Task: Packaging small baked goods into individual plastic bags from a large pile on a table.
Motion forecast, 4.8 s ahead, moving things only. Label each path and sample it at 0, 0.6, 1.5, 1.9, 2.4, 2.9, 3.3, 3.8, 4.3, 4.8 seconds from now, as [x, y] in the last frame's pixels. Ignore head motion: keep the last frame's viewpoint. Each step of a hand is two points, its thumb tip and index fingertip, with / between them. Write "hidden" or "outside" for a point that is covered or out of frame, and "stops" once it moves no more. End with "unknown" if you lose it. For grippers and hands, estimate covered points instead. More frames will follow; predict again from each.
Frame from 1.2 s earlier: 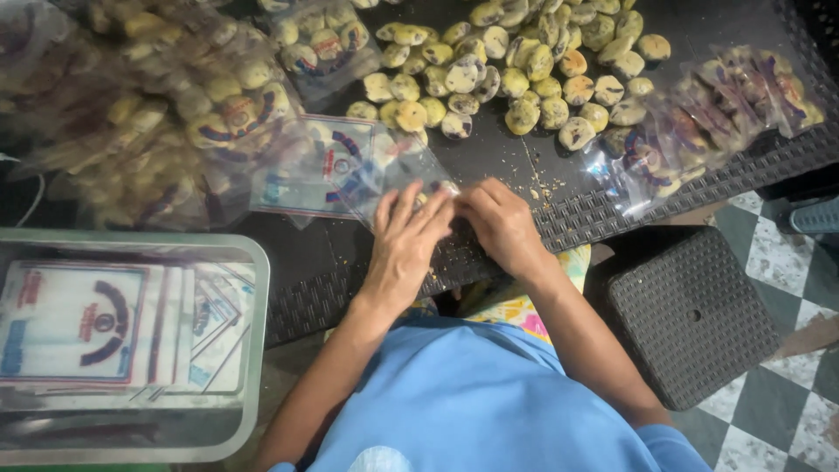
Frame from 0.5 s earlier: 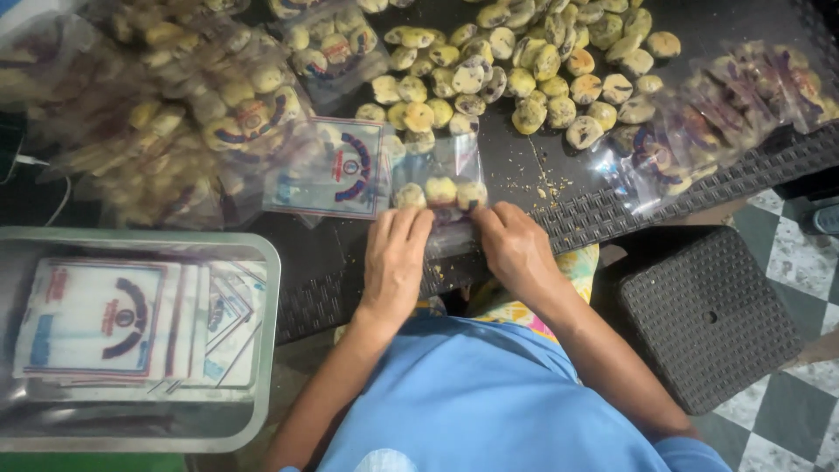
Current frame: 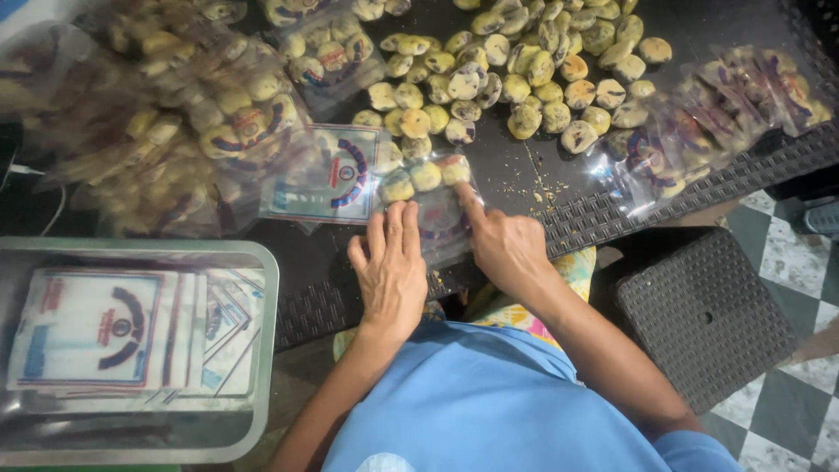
clear printed plastic bag: [425, 205] [417, 194] [436, 190] [429, 193] [432, 196] [427, 201] [411, 194] [398, 193] [395, 194] [392, 125]
round yellow pastry: [397, 187] [371, 194] [388, 192] [385, 189] [385, 194] [380, 196] [373, 190] [366, 172] [364, 179] [353, 109]
round yellow pastry: [425, 176] [396, 176] [409, 169] [408, 170] [407, 172] [404, 174] [399, 172] [395, 161] [392, 167] hidden
round yellow pastry: [455, 169] [420, 161] [432, 152] [432, 155] [430, 155] [427, 160] [426, 160] [425, 156] [420, 163] hidden
round yellow pastry: [460, 131] [460, 131] hidden hidden hidden hidden hidden [375, 207] [368, 201] [366, 147]
round yellow pastry: [524, 121] [524, 121] [524, 121] [509, 175] [460, 218] [438, 212] [422, 208] [402, 203] [396, 195] [385, 124]
round yellow pastry: [554, 115] [554, 115] [554, 115] [554, 115] [554, 115] [484, 238] [459, 214] [432, 197] [424, 192] [419, 121]
left hand: [406, 247]/[412, 204] [415, 239]/[427, 202] [455, 219]/[453, 184] [446, 218]/[454, 187] [457, 224]/[453, 189] [451, 211]/[456, 191] [444, 229]/[448, 200] [385, 227]/[382, 222] [391, 229]/[396, 226] [354, 207]/[321, 186]
right hand: [482, 231]/[464, 183] [477, 176]/[444, 152] [514, 186]/[504, 176] [504, 196]/[516, 167] [544, 165]/[547, 147] [474, 251]/[495, 221] [459, 238]/[474, 200] [446, 217]/[444, 216] [422, 250]/[408, 217] [376, 64]/[374, 84]

